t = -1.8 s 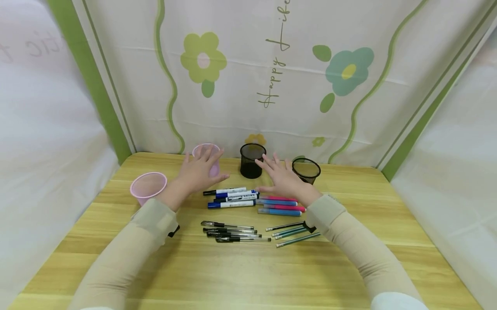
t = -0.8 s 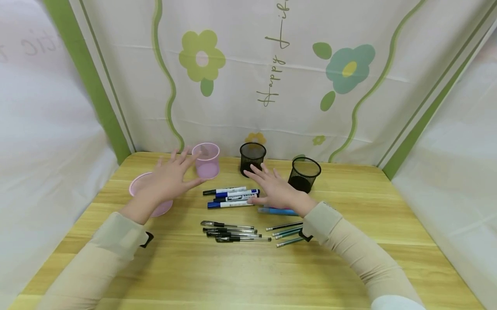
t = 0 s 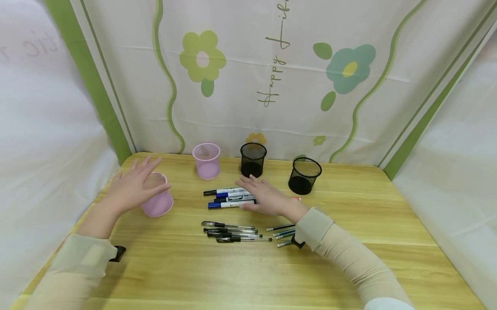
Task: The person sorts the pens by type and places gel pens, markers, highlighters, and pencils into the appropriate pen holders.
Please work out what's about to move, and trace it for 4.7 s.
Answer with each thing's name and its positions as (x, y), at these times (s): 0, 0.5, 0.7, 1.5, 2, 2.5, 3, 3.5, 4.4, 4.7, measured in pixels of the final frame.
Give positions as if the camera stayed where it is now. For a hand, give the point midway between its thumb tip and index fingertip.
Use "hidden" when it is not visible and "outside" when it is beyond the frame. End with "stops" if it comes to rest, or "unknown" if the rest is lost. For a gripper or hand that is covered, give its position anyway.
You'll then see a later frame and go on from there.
black gel pen: (228, 226) (228, 226) (228, 226) (228, 226) (228, 226) (228, 226) (226, 225) (226, 224) (217, 201) (212, 194)
left hand: (163, 172) (151, 179) (148, 180) (143, 184) stops
right hand: (237, 195) (233, 199) (232, 200) (227, 212) (222, 222) (221, 225) (223, 228) (224, 226) (215, 204) (209, 197)

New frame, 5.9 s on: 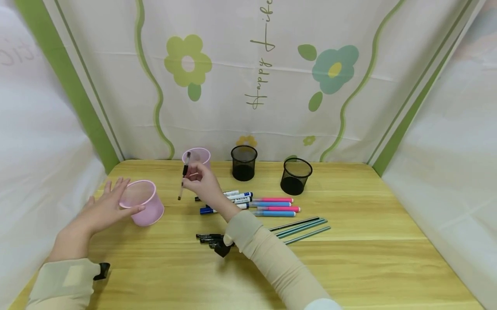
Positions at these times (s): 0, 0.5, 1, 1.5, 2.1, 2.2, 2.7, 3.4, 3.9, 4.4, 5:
black gel pen: (184, 176) (171, 170) (162, 175) (159, 181) (146, 200) stops
right hand: (181, 178) (167, 173) (158, 176) (157, 179) (164, 177) (165, 177) (172, 179) (185, 199) (195, 208) (203, 215) (211, 226)

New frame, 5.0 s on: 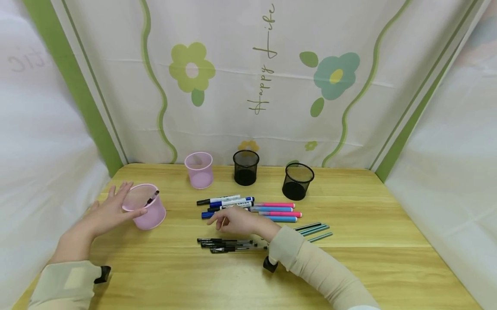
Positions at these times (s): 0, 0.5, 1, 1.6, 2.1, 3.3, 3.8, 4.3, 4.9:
black gel pen: (224, 241) (224, 241) (224, 241) (224, 241) (223, 239) (228, 229) (228, 220) (220, 205) (216, 196)
right hand: (213, 230) (215, 237) (216, 239) (216, 242) (217, 240) (223, 232) (223, 221) (218, 205) (213, 194)

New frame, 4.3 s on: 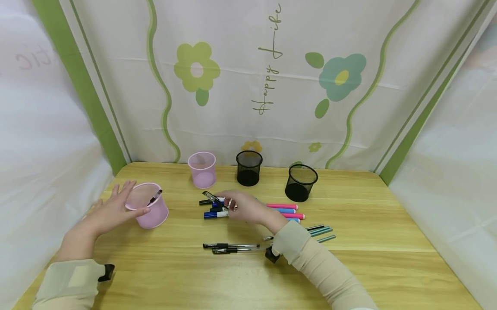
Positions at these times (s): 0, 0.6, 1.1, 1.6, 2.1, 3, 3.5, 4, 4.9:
black gel pen: (223, 206) (219, 196) (208, 189) (199, 182) (190, 170) (171, 177) (163, 188) (149, 202) (149, 202)
right hand: (220, 205) (216, 194) (204, 188) (194, 183) (185, 170) (169, 175) (170, 179) (171, 179) (183, 187)

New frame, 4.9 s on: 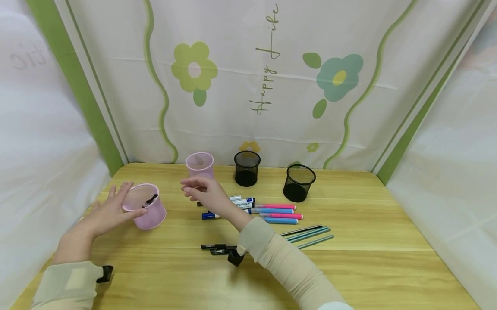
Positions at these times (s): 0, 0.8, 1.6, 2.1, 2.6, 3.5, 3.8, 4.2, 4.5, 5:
black gel pen: (228, 247) (228, 247) (228, 247) (228, 247) (228, 247) (229, 244) (230, 242) (232, 241) (233, 239) (234, 237)
right hand: (181, 187) (195, 210) (215, 230) (222, 243) (224, 249) (226, 246) (227, 243) stops

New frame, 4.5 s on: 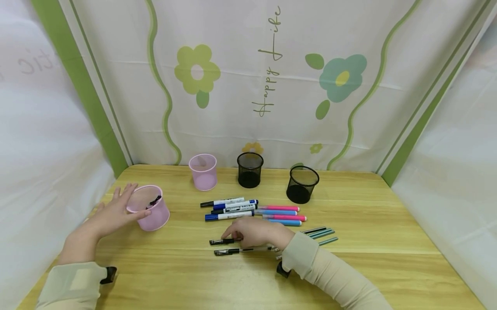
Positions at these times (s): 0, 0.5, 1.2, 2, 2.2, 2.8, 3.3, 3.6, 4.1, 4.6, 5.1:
black gel pen: (236, 240) (237, 238) (236, 227) (229, 211) (227, 208) (219, 196) (211, 189) (207, 187) (194, 180) (185, 170) (173, 176)
right hand: (231, 245) (231, 243) (232, 228) (223, 209) (221, 205) (215, 192) (208, 186) (203, 185) (189, 182) (181, 170) (169, 175)

